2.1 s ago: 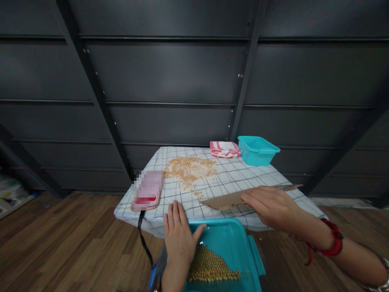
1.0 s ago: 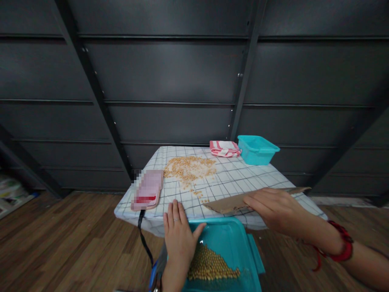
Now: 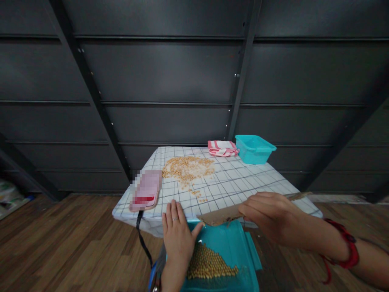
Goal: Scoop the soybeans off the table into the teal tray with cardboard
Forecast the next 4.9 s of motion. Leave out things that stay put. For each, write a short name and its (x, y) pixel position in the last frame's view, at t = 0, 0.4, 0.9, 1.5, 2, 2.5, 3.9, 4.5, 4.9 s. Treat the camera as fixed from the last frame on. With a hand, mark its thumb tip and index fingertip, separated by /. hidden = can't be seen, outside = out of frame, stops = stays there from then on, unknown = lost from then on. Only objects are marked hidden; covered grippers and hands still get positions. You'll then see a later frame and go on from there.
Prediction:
brown cardboard sheet: (250, 208) (249, 212) (254, 199) (254, 201) (253, 198) (253, 198) (246, 191) (248, 186) (248, 186)
teal tray with soybeans: (215, 255) (216, 256) (215, 255) (214, 253) (212, 251) stops
right hand: (247, 213)/(245, 221) (252, 215)/(251, 224) (256, 200)/(246, 202) (257, 202)/(247, 205) (252, 194)/(243, 197) (250, 191)/(243, 195) (243, 205)/(238, 203) (238, 217)/(236, 209) (226, 214)/(224, 214)

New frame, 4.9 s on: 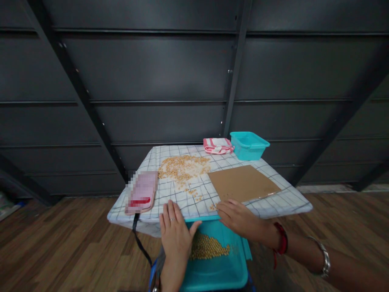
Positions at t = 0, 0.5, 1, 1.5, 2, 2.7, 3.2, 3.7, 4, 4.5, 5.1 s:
teal tray with soybeans: (208, 252) (213, 255) (220, 240) (222, 231) (226, 212) (205, 220) (210, 241) (211, 249) (209, 248) (210, 252) (208, 252)
left hand: (200, 221)/(175, 201) (202, 217)/(176, 201) (207, 210)/(182, 194) (208, 207)/(186, 188) (212, 198)/(192, 179) (197, 198)/(176, 180) (198, 207)/(175, 193) (191, 212)/(196, 210) (192, 209)/(195, 212) (193, 211)/(196, 212) (190, 212)/(197, 196)
right hand: (221, 215)/(219, 216) (220, 216)/(215, 214) (225, 207)/(220, 206) (225, 204)/(221, 203) (227, 191)/(224, 193) (212, 196)/(212, 198) (214, 202)/(215, 206) (216, 207)/(218, 210) (217, 207)/(216, 207) (217, 210)/(214, 211) (217, 210)/(213, 212)

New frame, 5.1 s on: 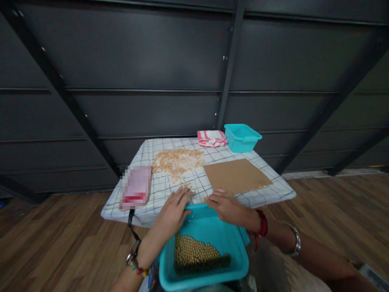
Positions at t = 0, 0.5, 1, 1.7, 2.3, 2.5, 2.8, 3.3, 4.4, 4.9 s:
teal tray with soybeans: (204, 247) (204, 241) (204, 245) (203, 247) (204, 250) (204, 252) (204, 252) (206, 252) stops
left hand: (186, 209)/(193, 194) (189, 197)/(184, 185) (187, 201)/(183, 187) (185, 205)/(183, 190) (183, 210)/(178, 193) (183, 211)/(178, 193) (183, 212)/(177, 195) (184, 212)/(178, 195) (185, 213)/(176, 196) (187, 216)/(176, 197)
right hand: (212, 206)/(209, 208) (210, 204)/(209, 206) (209, 207)/(206, 209) (232, 173)/(228, 174) (214, 212)/(214, 213) (214, 213)/(213, 214) (219, 202)/(217, 202) (244, 165)/(246, 159) (227, 192)/(227, 193) (238, 172)/(232, 163)

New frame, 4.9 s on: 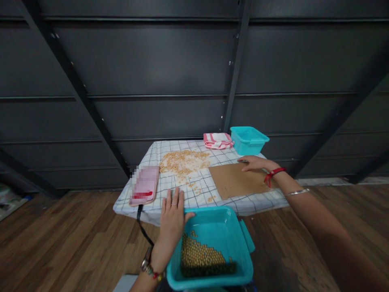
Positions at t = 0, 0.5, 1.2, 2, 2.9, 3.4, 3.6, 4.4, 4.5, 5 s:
brown cardboard sheet: (242, 180) (245, 182) (246, 184) (232, 156) (231, 167) (243, 176) (245, 180) (247, 196) (247, 197) (242, 183)
right hand: (243, 171)/(237, 163) (245, 174)/(241, 167) (243, 177)/(241, 169) (243, 147)/(238, 147) (247, 162)/(234, 163) (265, 169)/(252, 171) (265, 173)/(252, 174) (272, 188)/(258, 192) (273, 190)/(260, 194) (271, 180)/(254, 181)

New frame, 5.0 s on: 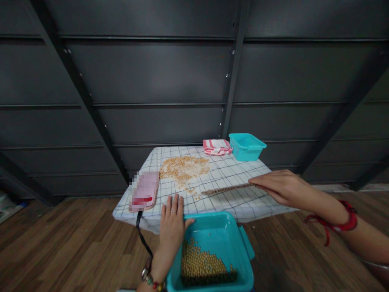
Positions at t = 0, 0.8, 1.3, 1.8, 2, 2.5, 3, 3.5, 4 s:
brown cardboard sheet: (238, 187) (230, 183) (237, 184) (232, 179) (236, 181) (236, 177) (236, 181) (236, 186) (232, 173)
teal tray with soybeans: (210, 252) (209, 251) (209, 248) (209, 246) (210, 244) (211, 238) (211, 238) (209, 240) (208, 240)
right hand: (263, 184)/(249, 185) (249, 181)/(235, 182) (258, 181)/(242, 183) (251, 176)/(238, 177) (259, 178)/(245, 180) (258, 176)/(244, 177) (257, 182)/(242, 183) (261, 183)/(244, 185) (250, 174)/(236, 174)

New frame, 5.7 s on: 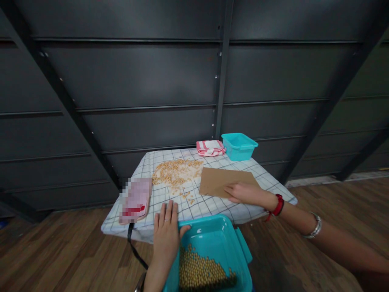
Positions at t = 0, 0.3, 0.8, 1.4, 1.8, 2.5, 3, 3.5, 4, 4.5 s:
brown cardboard sheet: (230, 180) (234, 178) (237, 165) (226, 181) (225, 179) (222, 176) (219, 176) (224, 191) (225, 193) (219, 184)
teal tray with soybeans: (208, 255) (208, 256) (208, 257) (206, 260) (205, 261) (206, 259) (204, 261) stops
left hand: (188, 223)/(176, 204) (187, 223)/(175, 204) (186, 224)/(175, 206) (184, 223)/(174, 205) (185, 223)/(174, 205) (184, 225)/(174, 206) (184, 226)/(173, 206) stops

